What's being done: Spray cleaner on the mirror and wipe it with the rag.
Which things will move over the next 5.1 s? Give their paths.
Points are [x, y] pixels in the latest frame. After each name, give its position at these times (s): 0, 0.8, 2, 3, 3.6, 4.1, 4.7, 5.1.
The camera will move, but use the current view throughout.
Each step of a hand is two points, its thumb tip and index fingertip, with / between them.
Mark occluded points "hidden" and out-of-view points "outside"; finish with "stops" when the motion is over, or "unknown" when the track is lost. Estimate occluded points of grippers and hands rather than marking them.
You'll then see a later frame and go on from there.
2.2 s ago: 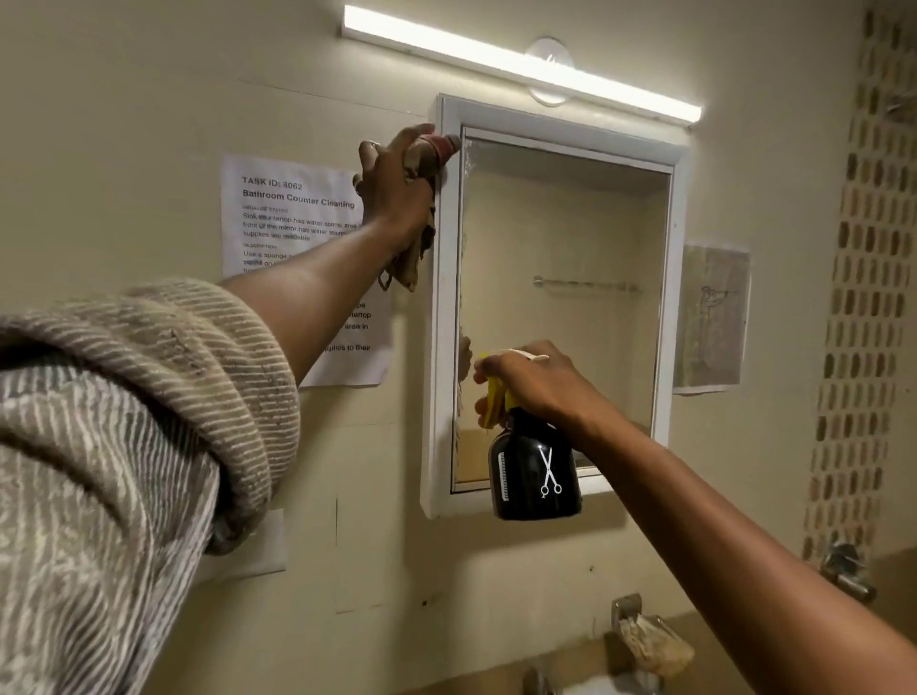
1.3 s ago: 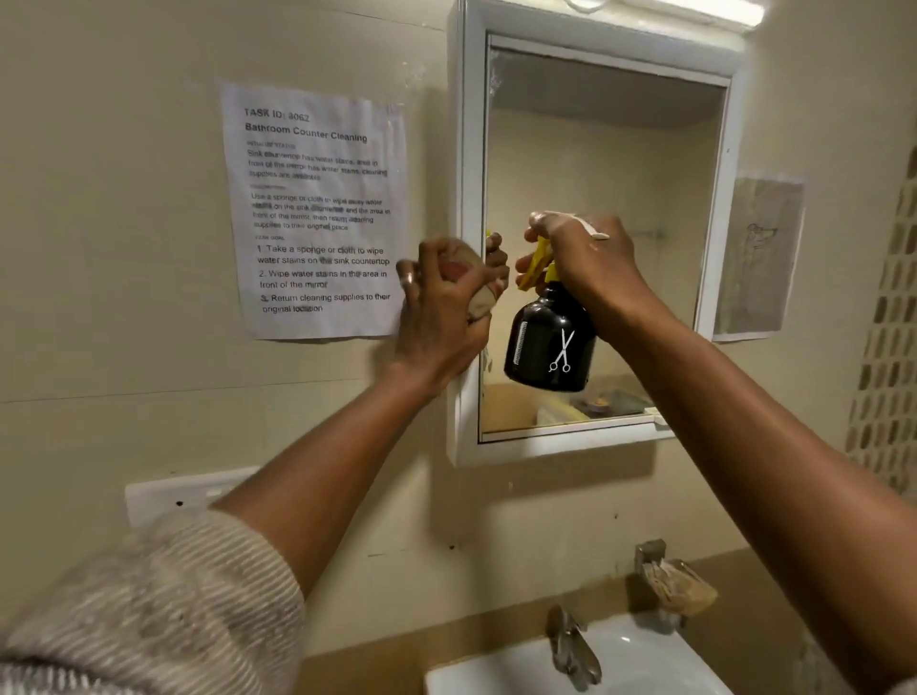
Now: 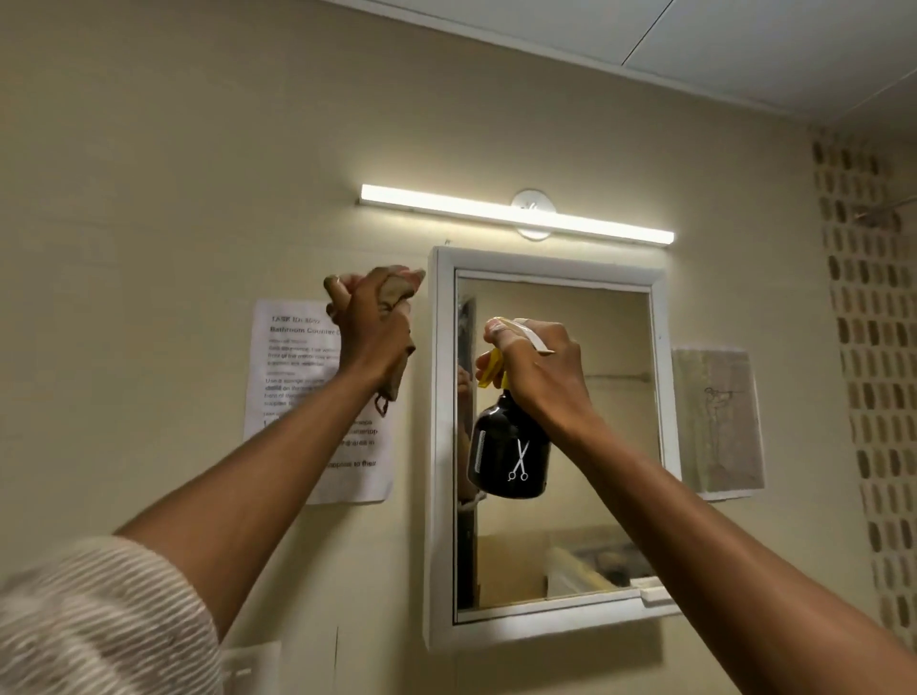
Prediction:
black spray bottle with yellow trigger: [510, 426] [653, 376] [813, 398] [637, 378] [705, 380] [809, 409] [816, 464] [842, 519]
brown rag with red stripe: [390, 322] [507, 273] [662, 360] [469, 289] [522, 247] [606, 290] [641, 405] [645, 541]
left hand: [397, 300]/[411, 274] [532, 288]/[544, 260] [710, 389]/[711, 377] [466, 269]/[462, 241] [538, 266]/[552, 232] [646, 298]/[650, 280] [680, 433]/[695, 412] [701, 576]/[708, 551]
right hand: [500, 321]/[488, 353] [655, 295]/[642, 313] [782, 294]/[768, 322] [602, 280]/[595, 312] [707, 296]/[694, 325] [782, 313]/[773, 340] [770, 379]/[767, 405] [782, 430]/[779, 453]

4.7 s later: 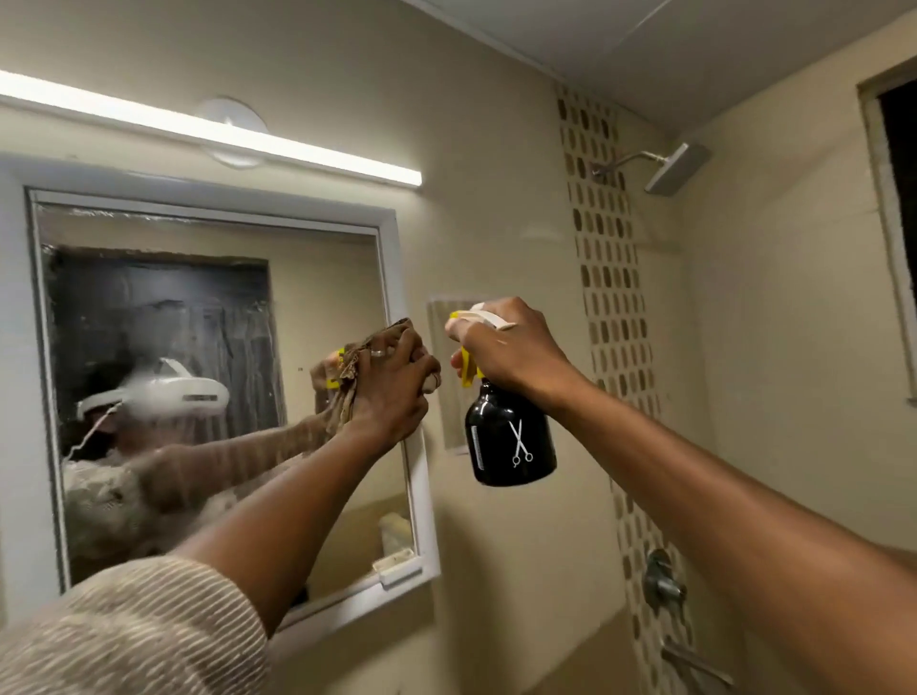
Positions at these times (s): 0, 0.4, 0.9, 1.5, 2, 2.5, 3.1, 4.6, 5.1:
black spray bottle with yellow trigger: [506, 413] [527, 467] [554, 605] outside outside outside outside outside outside
brown rag with red stripe: [372, 368] [387, 520] outside outside outside outside [426, 563] outside outside
left hand: [413, 394]/[431, 368] [440, 544]/[451, 512] outside outside outside outside/[252, 667] [435, 616]/[454, 599] outside outside
right hand: [463, 324]/[464, 354] [476, 381]/[475, 406] [490, 496]/[493, 534] outside outside outside [489, 653]/outside outside outside

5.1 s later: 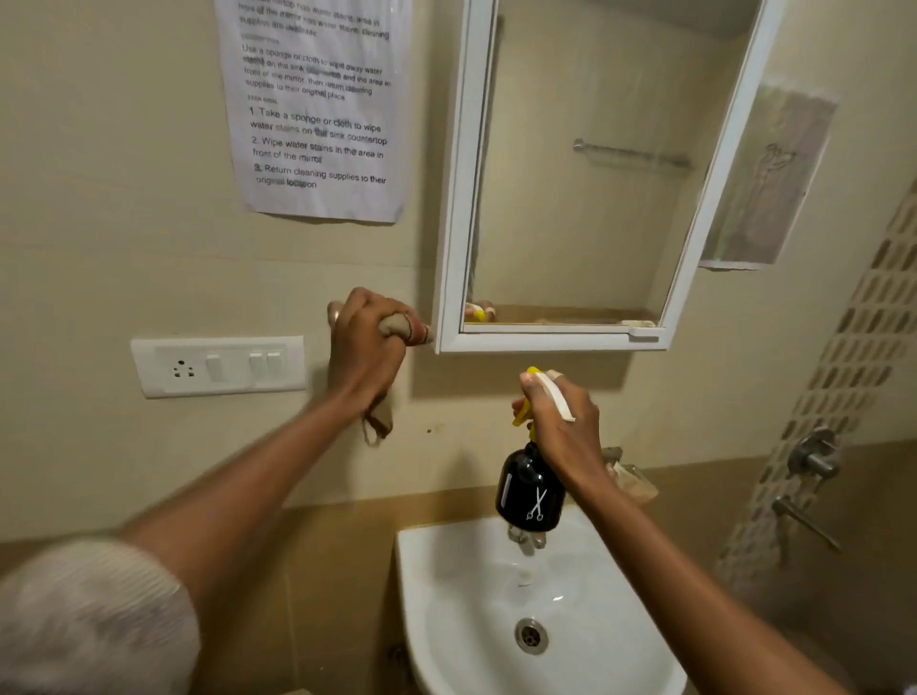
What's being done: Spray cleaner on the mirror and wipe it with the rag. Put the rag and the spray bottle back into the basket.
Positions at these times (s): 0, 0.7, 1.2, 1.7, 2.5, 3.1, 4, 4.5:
black spray bottle with yellow trigger: [533, 469] [674, 467] [736, 460] [486, 461] outside outside outside outside
brown rag with red stripe: [391, 351] [575, 357] [661, 410] [414, 493] outside outside outside outside
left hand: [398, 339]/[421, 339] [582, 371]/[574, 339] [659, 397]/[655, 392] [432, 457]/[423, 450] outside outside outside [104, 638]/[68, 608]
right hand: [534, 376]/[525, 400] [680, 375]/[664, 405] [735, 366]/[715, 394] [472, 380]/[449, 371] [209, 686]/[224, 672] outside outside [155, 593]/[180, 545]

